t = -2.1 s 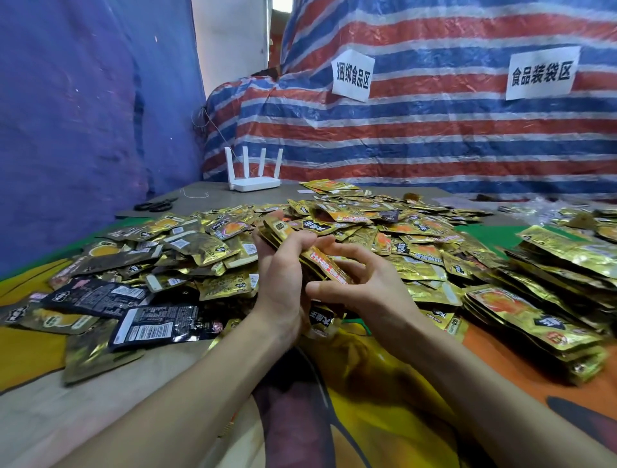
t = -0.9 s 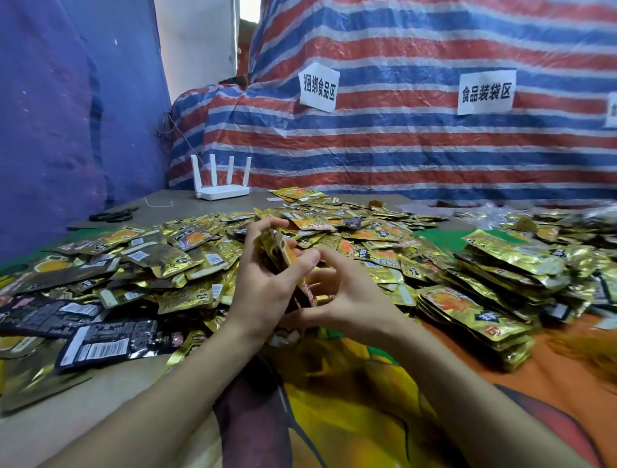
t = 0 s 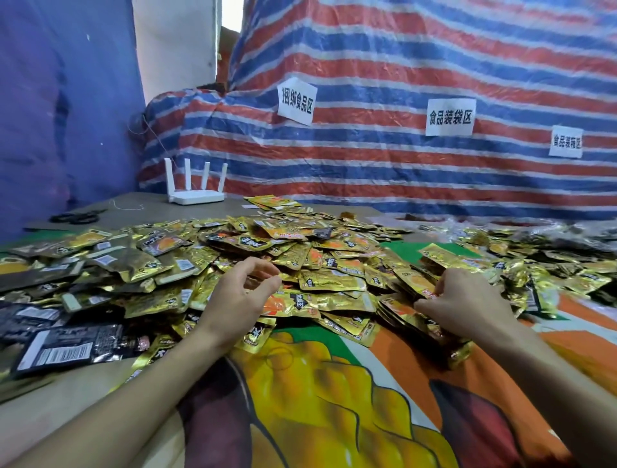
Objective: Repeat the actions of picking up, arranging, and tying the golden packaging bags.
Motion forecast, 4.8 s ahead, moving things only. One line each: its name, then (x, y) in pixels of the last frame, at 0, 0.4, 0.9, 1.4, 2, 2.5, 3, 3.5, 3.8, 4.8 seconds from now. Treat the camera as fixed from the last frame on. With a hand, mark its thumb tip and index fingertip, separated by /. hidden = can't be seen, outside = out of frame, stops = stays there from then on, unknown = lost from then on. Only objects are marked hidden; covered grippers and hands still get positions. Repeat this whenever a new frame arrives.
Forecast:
bundle of golden snack packets: (419, 286) (425, 291) (433, 297) stops
bundle of golden snack packets: hidden hidden hidden hidden hidden (293, 272) (290, 250) (275, 276) (274, 270) (284, 269)
left hand: (279, 275)/(282, 274) (274, 270)/(264, 251) (248, 303)/(208, 258) (201, 304)/(185, 268) (198, 275)/(204, 267) (192, 249)/(198, 259) (181, 238)/(198, 216) (218, 295)/(219, 282) (252, 299)/(245, 289) (235, 282)/(235, 263)
right hand: (419, 300)/(444, 303) (335, 289)/(353, 236) (267, 321)/(263, 265) (282, 304)/(285, 264) (295, 306)/(292, 278) (308, 281)/(295, 271) (308, 249)/(313, 252) (302, 258)/(311, 264) (292, 251)/(290, 254) (299, 240)/(295, 243)

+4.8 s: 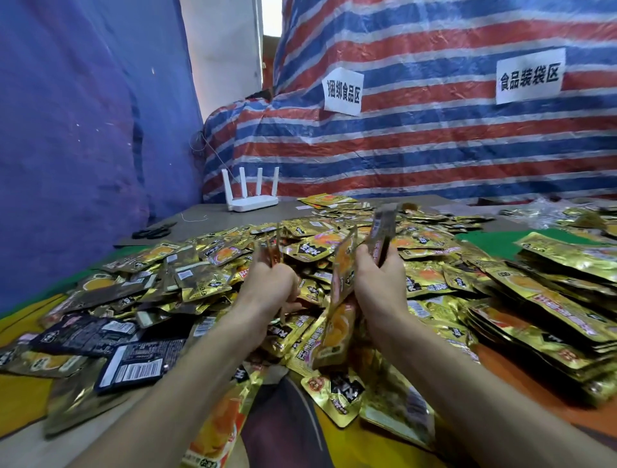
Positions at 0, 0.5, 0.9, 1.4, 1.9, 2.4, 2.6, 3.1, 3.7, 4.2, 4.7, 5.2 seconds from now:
bundle of golden snack packets: (347, 275) (337, 265) (324, 269) (318, 260) (320, 270) (338, 268) (329, 278) (327, 279) (325, 280) (330, 287) (326, 294) (321, 294)
golden snack packet with barcode: (398, 403) (398, 403) (398, 403) (398, 403) (398, 403) (398, 403) (398, 403) (398, 403) (398, 403) (402, 389) (377, 303) (374, 319)
left hand: (295, 291)/(294, 270) (355, 299)/(339, 252) (350, 314)/(340, 268) (335, 287)/(326, 258) (348, 302)/(316, 261) (355, 304)/(314, 247) (360, 328)/(319, 252) (347, 308)/(318, 248) (354, 298)/(336, 242) (351, 308)/(336, 247) (347, 306)/(334, 246) (345, 302)/(336, 240)
right hand: (362, 241)/(357, 245) (337, 233)/(322, 240) (315, 229)/(295, 242) (325, 238)/(288, 251) (353, 253)/(304, 257) (313, 264)/(307, 249) (303, 298)/(303, 276) (289, 290)/(289, 266) (367, 204)/(357, 223) (419, 413)/(443, 400) (403, 340)/(385, 307) (376, 347)/(372, 342)

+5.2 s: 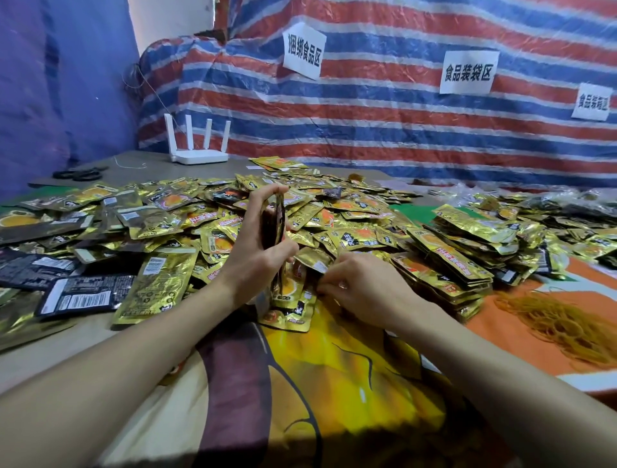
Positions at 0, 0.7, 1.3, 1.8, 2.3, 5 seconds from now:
bundle of golden snack packets: (273, 236) (260, 233) (261, 237) (249, 241) (242, 243) (276, 243)
thin yellow rubber band: hidden (309, 304) (308, 251) (277, 225) (284, 225) (269, 240)
left hand: (294, 245)/(290, 190) (280, 237)/(279, 184) (281, 245)/(281, 195) (268, 236)/(279, 204) (263, 232)/(299, 211) unknown
right hand: (315, 285)/(313, 282) (307, 302)/(294, 283) (303, 249)/(312, 255) (279, 220)/(282, 226) (287, 222)/(291, 227) (262, 237)/(267, 242)

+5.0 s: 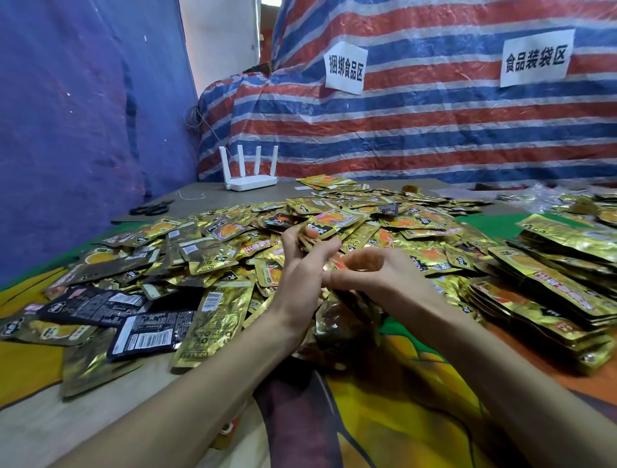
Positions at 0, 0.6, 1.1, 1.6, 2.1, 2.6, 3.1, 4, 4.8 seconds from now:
bundle of golden snack packets: (337, 280) (329, 259) (368, 243) (560, 238) (548, 247) (556, 257) stops
bundle of golden snack packets: hidden hidden hidden hidden hidden hidden hidden (318, 288) (331, 256)
right hand: (320, 272)/(325, 275) (315, 306)/(318, 233) (360, 281)/(370, 268) (511, 250)/(577, 233) (510, 249)/(550, 228) (365, 320)/(375, 246) (411, 307)/(406, 275) (393, 258)/(408, 283) (385, 225)/(352, 233)

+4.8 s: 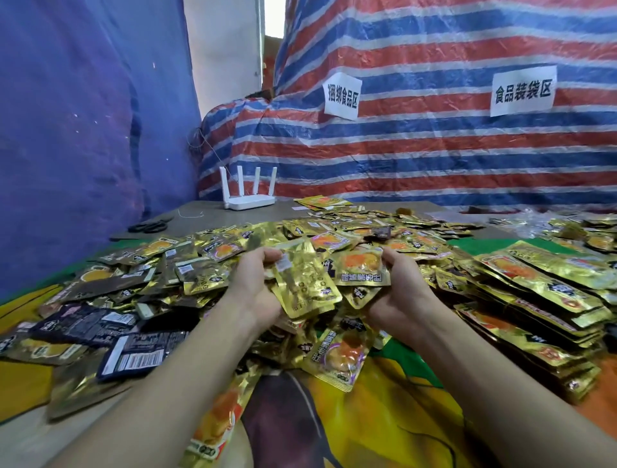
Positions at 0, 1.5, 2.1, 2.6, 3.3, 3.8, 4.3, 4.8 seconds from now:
bundle of golden snack packets: (323, 278) (327, 279) (327, 283) (322, 272) (373, 279) (447, 281) (389, 278) (349, 291)
left hand: (287, 256)/(295, 251) (328, 293)/(319, 284) (351, 302)/(336, 276) (348, 280)/(339, 259) (399, 315)/(391, 261) (473, 325)/(470, 265) (421, 312)/(408, 263) (379, 301)/(383, 256)
right hand: (375, 249)/(344, 255) (327, 288)/(331, 277) (348, 255)/(298, 270) (310, 277)/(305, 233) (409, 301)/(398, 279) outside outside (531, 221)/(538, 238)

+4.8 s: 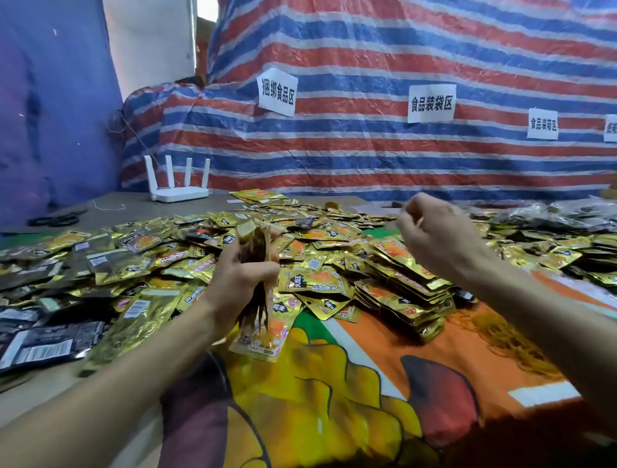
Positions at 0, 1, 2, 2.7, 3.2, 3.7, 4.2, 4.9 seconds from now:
bundle of golden snack packets: (255, 270) (230, 290) (208, 260) (212, 262) (230, 263) (237, 269) (264, 272) (424, 232)
thin yellow rubber band: (401, 216) (284, 259) (235, 274) (225, 272) hidden hidden hidden hidden
left hand: (279, 277)/(287, 240) (243, 287)/(270, 267) (226, 247)/(219, 239) (198, 230)/(204, 237) (231, 237)/(252, 253) (260, 256)/(252, 252) (275, 258)/(276, 269) (354, 273)/(349, 256)
right hand: (394, 210)/(398, 223) (292, 254)/(296, 259) (233, 290)/(232, 265) (209, 299)/(220, 253) (226, 284)/(230, 246) (237, 300)/(239, 251) (259, 297)/(252, 251) (403, 240)/(425, 227)

